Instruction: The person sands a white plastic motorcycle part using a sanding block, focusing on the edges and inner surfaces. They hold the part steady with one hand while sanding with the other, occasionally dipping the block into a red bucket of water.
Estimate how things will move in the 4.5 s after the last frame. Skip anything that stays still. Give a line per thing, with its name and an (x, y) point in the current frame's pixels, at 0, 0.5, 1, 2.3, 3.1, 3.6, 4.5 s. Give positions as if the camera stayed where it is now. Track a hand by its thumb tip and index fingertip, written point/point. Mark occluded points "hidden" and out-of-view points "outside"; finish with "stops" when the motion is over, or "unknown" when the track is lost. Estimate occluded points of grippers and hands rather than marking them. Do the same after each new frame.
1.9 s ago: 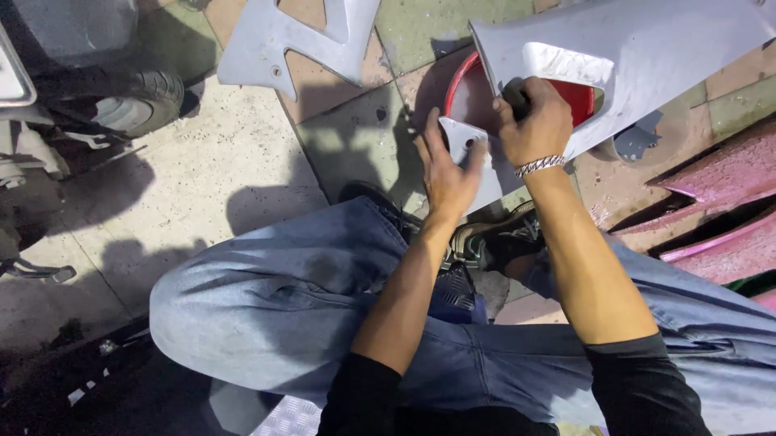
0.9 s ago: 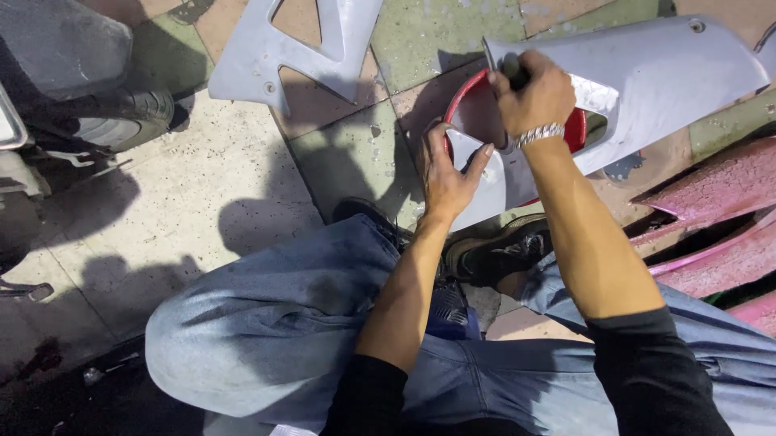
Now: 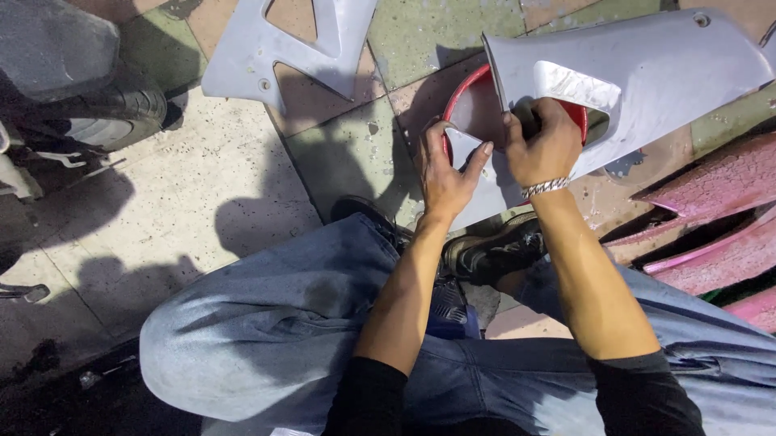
small dark sanding block: (526, 120) (525, 123) (525, 129) (519, 103) (514, 98) (511, 77) (521, 128)
right hand: (512, 120)/(526, 113) (506, 122)/(525, 117) (505, 130)/(523, 124) (509, 101)/(521, 95) (507, 97)/(517, 89) (502, 80)/(515, 70) (511, 124)/(525, 110)

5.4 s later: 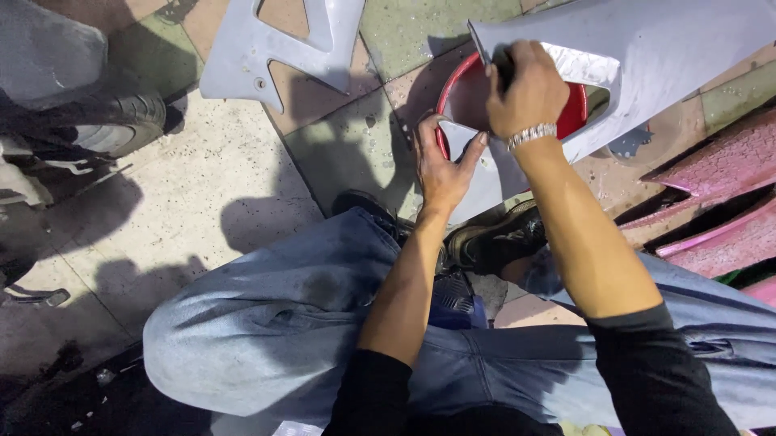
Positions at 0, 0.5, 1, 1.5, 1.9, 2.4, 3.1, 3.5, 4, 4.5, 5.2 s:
large white plastic motorcycle fairing: (630, 69) (630, 74) (630, 74) (631, 71) (625, 70) (629, 74) (633, 86) (635, 169) (651, 174) (642, 169) (645, 167)
small dark sanding block: (503, 68) (510, 79) (532, 156) (515, 143) (507, 151) (497, 153) (477, 145) (485, 142) stops
left hand: (485, 140)/(444, 121) (488, 143)/(447, 123) (487, 140)/(445, 120) (457, 131)/(442, 122) (455, 131)/(442, 120) (455, 134)/(445, 124) (453, 132)/(445, 120) (475, 118)/(457, 118) (483, 126)/(474, 116) (480, 120)/(469, 111) (484, 120)/(470, 111)
right hand: (499, 70)/(506, 56) (488, 83)/(511, 73) (532, 150)/(552, 125) (492, 143)/(516, 129) (484, 148)/(491, 143) (484, 168)/(491, 134) (470, 152)/(462, 126) (481, 153)/(484, 126) (485, 153)/(488, 118) stops

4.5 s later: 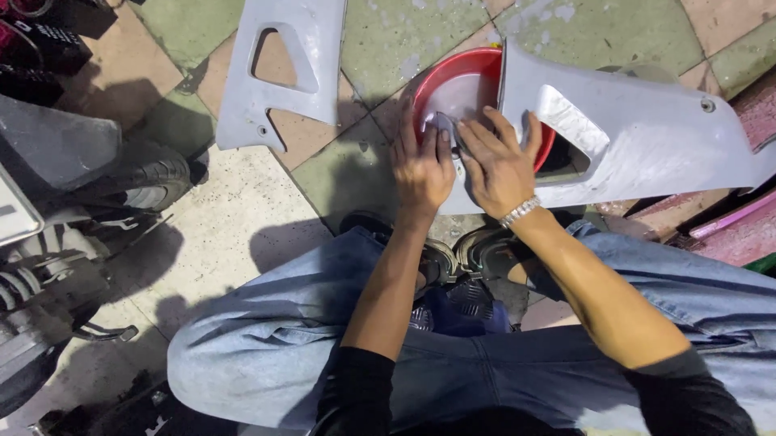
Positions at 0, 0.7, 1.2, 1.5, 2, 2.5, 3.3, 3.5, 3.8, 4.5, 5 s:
small dark sanding block: (462, 142) (464, 144) (471, 148) (463, 139) (470, 142) (467, 145) (458, 126) (440, 114) (440, 114) (454, 126) (457, 127)
right hand: (462, 150)/(456, 123) (466, 152)/(459, 123) (474, 161)/(465, 135) (465, 150)/(455, 120) (469, 150)/(465, 126) (470, 156)/(459, 127) (463, 143)/(453, 111) (447, 129)/(435, 98) (450, 122)/(435, 97) (457, 135)/(448, 107) (459, 134)/(448, 105)

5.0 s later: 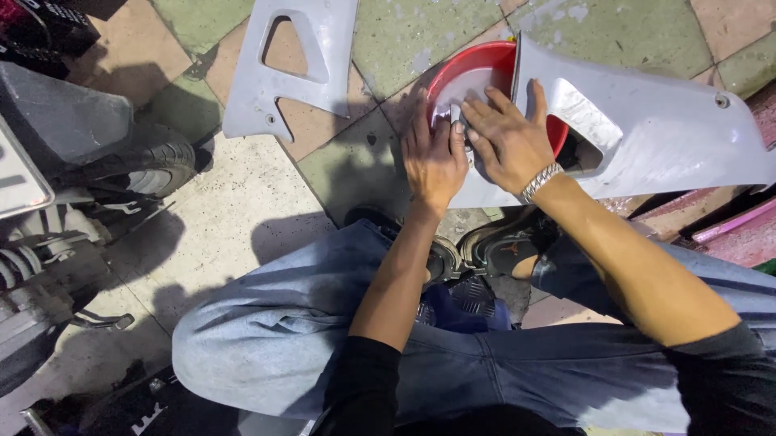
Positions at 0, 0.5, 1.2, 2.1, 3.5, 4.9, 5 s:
small dark sanding block: (469, 125) (467, 136) (466, 130) (459, 138) (460, 142) (463, 119) (457, 112)
left hand: (460, 121)/(449, 115) (456, 124)/(449, 114) (461, 128)/(454, 118) (460, 129)/(453, 120) (465, 140)/(455, 124) (461, 128)/(455, 116) (462, 126)/(455, 119)
right hand: (471, 132)/(461, 103) (472, 152)/(466, 117) (466, 134)/(466, 104) (456, 136)/(469, 111) (460, 149)/(474, 116) (467, 134)/(475, 89) (462, 128)/(468, 83)

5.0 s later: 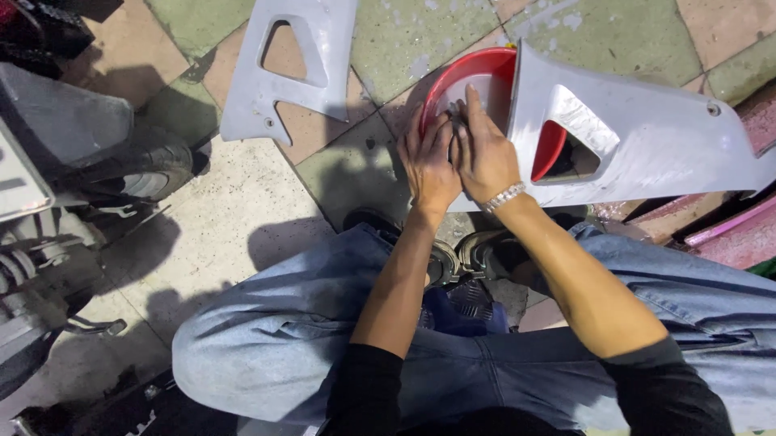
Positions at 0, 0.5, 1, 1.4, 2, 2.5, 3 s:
small dark sanding block: (458, 115) (465, 125) (461, 114) (460, 119) (475, 141) hidden hidden
right hand: (463, 130)/(469, 85) (479, 135)/(478, 86) (473, 117)/(456, 76) (466, 114)/(445, 75) (472, 147)/(473, 110) (471, 147)/(476, 118) (462, 100)/(472, 105)

